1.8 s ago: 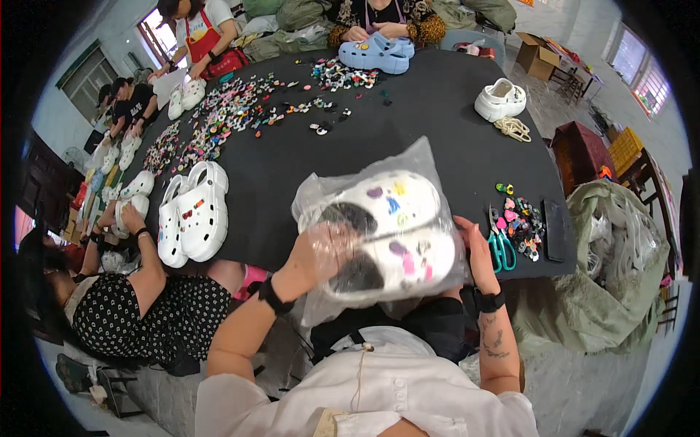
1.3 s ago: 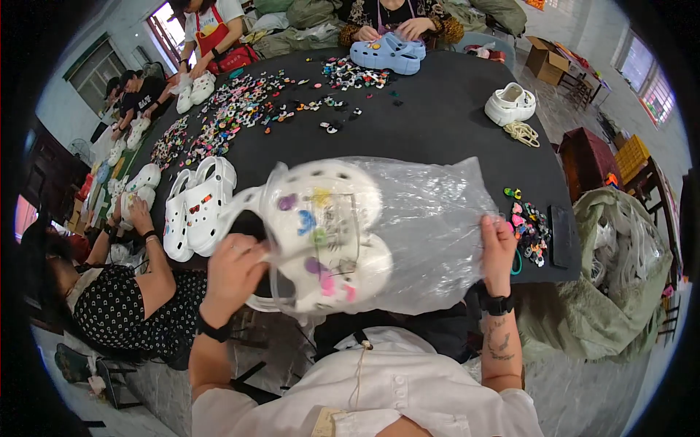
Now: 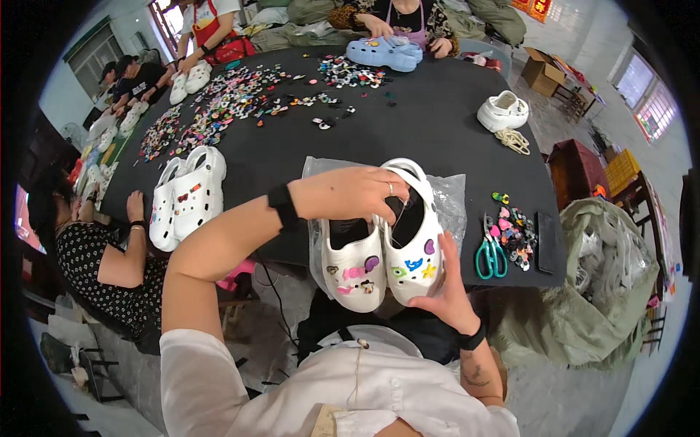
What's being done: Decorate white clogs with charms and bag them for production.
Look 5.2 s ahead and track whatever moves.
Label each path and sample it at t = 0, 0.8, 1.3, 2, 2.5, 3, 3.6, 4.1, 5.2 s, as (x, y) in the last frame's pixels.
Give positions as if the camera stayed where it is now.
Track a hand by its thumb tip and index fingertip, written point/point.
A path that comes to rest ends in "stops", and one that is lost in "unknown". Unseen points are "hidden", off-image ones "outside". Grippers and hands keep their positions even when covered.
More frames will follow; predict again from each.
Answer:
white clog with pink charms: (353, 251) (341, 226) stops
white clog with green and blue charms: (412, 240) (398, 237) (402, 232) stops
round purple charm: (372, 262) (354, 225) (357, 224) (351, 222) stops
yellow star charm: (429, 271) (412, 261) (418, 252) hidden hidden hidden hidden (416, 248) (416, 248)
left hand: (373, 220)/(389, 220) (360, 286)/(314, 218) (367, 281)/(319, 223) (354, 268)/(317, 233) (366, 257)/(335, 258) (351, 254)/(334, 255) (330, 267)/(311, 230) stops
right hand: (409, 298)/(444, 237) (394, 288)/(428, 246) (391, 285)/(427, 230) (391, 271)/(406, 229) (391, 271)/(405, 229) (391, 272)/(406, 230) (390, 273)/(407, 230) (387, 273)/(444, 229) (389, 273)/(431, 226)

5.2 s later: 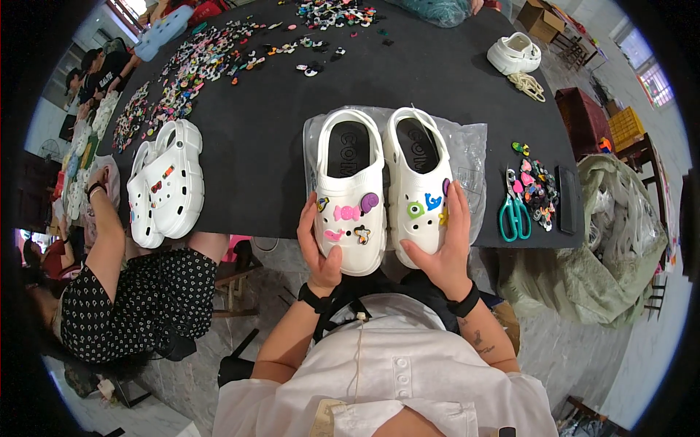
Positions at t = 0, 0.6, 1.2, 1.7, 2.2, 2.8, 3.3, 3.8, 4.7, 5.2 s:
white clog with pink charms: (351, 191) (351, 191) (352, 191) (352, 191) (355, 199) stops
round purple charm: (370, 201) (370, 201) (370, 201) (370, 201) (370, 201) (368, 215) (374, 210) (371, 225) (381, 220) (492, 183)
left hand: (337, 246)/(313, 203) (340, 242)/(315, 198) (344, 243)/(313, 220) (355, 202)/(339, 181) (331, 230)/(328, 171) (348, 254)/(331, 180) (385, 255)/(334, 179) (384, 262)/(334, 192) (381, 260)/(333, 187) (377, 247)/(330, 172)
right hand: (406, 240)/(455, 185) (430, 240)/(464, 191) (406, 256)/(428, 250) (399, 258)/(420, 251) (377, 240)/(401, 214) (375, 231)/(405, 222) (392, 225)/(403, 215) (366, 245)/(403, 231) (392, 230)/(407, 228) (495, 187)/(483, 209)

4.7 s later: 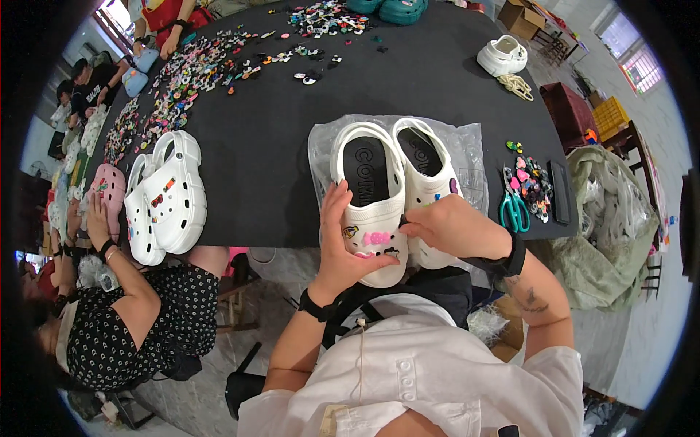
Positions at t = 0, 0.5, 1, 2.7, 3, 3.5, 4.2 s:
white clog with pink charms: (372, 208) (369, 205) (369, 205) (368, 206) (366, 205) (367, 214) (312, 191)
white clog with green and blue charms: (430, 190) (430, 190) (430, 190) (430, 190) (430, 190) (431, 196) (394, 173)
clear plastic bag: (398, 184) (398, 184) (398, 184) (398, 184) (398, 184) (398, 184) (424, 212)
round purple charm: (404, 222) (497, 181) hidden hidden hidden hidden hidden
yellow star charm: (455, 211) (455, 211) (455, 211) (455, 211) (455, 211) (452, 214) (407, 199)
left hand: (395, 262)/(347, 193) (391, 249)/(342, 179) (386, 246)/(338, 178) (386, 244)/(332, 177) (330, 196)/(332, 169) (422, 208)/(416, 169) (359, 183)/(347, 155)
right hand: (406, 232)/(418, 229) (499, 185)/(488, 207) (523, 199)/(519, 212) (446, 215)/(454, 212) (446, 223)/(461, 220) (464, 229)/(467, 217) (478, 245)/(482, 232)

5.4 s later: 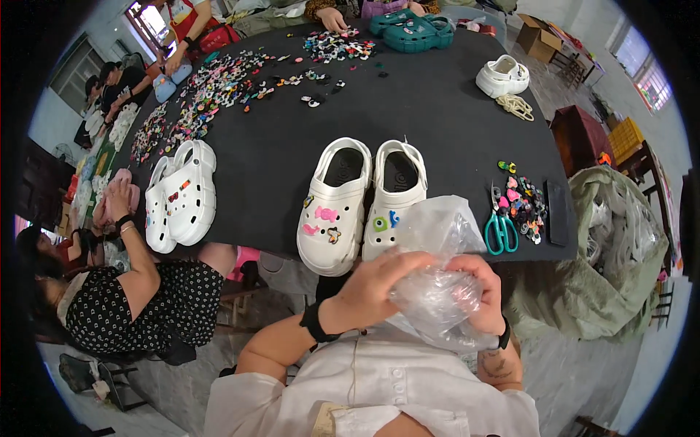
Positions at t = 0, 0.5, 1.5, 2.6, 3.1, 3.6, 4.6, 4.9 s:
clear plastic bag: (440, 277) (452, 300) (325, 143) (349, 167) (351, 172) (349, 170) (352, 172) (353, 174)
left hand: (412, 300)/(430, 254) (409, 308)/(438, 281) (328, 168)/(322, 151) (354, 216)/(354, 150) (355, 215)/(355, 163) (330, 231)/(344, 163) (322, 260)/(352, 171) (329, 255)/(345, 179)
right hand: (447, 300)/(448, 263) (442, 305)/(443, 262) (389, 309)/(395, 247) (387, 297)/(374, 263) stops

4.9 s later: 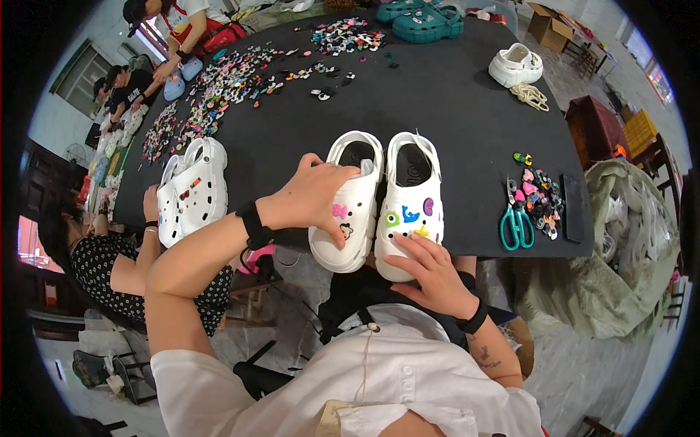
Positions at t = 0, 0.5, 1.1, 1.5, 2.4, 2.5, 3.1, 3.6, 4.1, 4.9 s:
white clog with pink charms: (347, 203) (347, 203) (348, 199) (354, 189) (349, 189) stops
white clog with green and blue charms: (411, 204) (411, 204) (409, 202) (415, 190) stops
yellow star charm: (422, 232) (422, 232) (421, 228) (430, 212) stops
left hand: (338, 251)/(355, 173) (334, 247)/(343, 189) (365, 271)/(310, 200) (372, 256)/(322, 194) (362, 238)/(323, 209) (360, 232)/(328, 209) (365, 229)/(338, 209) (401, 262)/(408, 240) stops
right hand: (399, 289)/(387, 260) (400, 287)/(386, 258) (412, 282)/(436, 218) (419, 266)/(441, 205) unknown

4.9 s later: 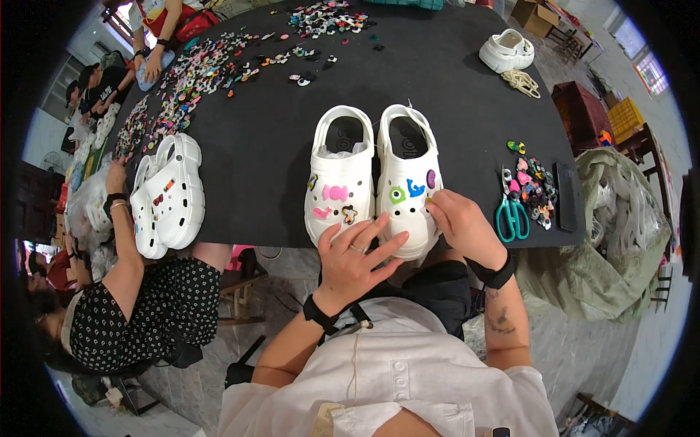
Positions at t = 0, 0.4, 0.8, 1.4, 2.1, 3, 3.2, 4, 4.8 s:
white clog with pink charms: (340, 182) (340, 182) (340, 182) (340, 182) (340, 182) (316, 194) (239, 183) (201, 182) (186, 163)
white clog with green and blue charms: (409, 182) (409, 182) (409, 182) (409, 182) (409, 182) (383, 179) (297, 177) (251, 166) (229, 155)
yellow star charm: (430, 202) (444, 201) (526, 189) hidden hidden hidden hidden hidden hidden
left hand: (396, 258)/(403, 236) (395, 257)/(402, 235) (397, 257)/(403, 235) (396, 257)/(403, 235) (373, 238)/(376, 203) (370, 182)/(353, 160) (283, 176)/(274, 155) (279, 210)/(246, 173) (242, 185)/(213, 158)
right hand: (430, 208)/(435, 206) (450, 198)/(450, 217) (525, 189)/(518, 205) (526, 195)/(530, 202) (467, 203)/(473, 202) (462, 200)/(466, 201) (464, 201)/(468, 201) (464, 203)/(467, 204) (452, 213)/(456, 205)

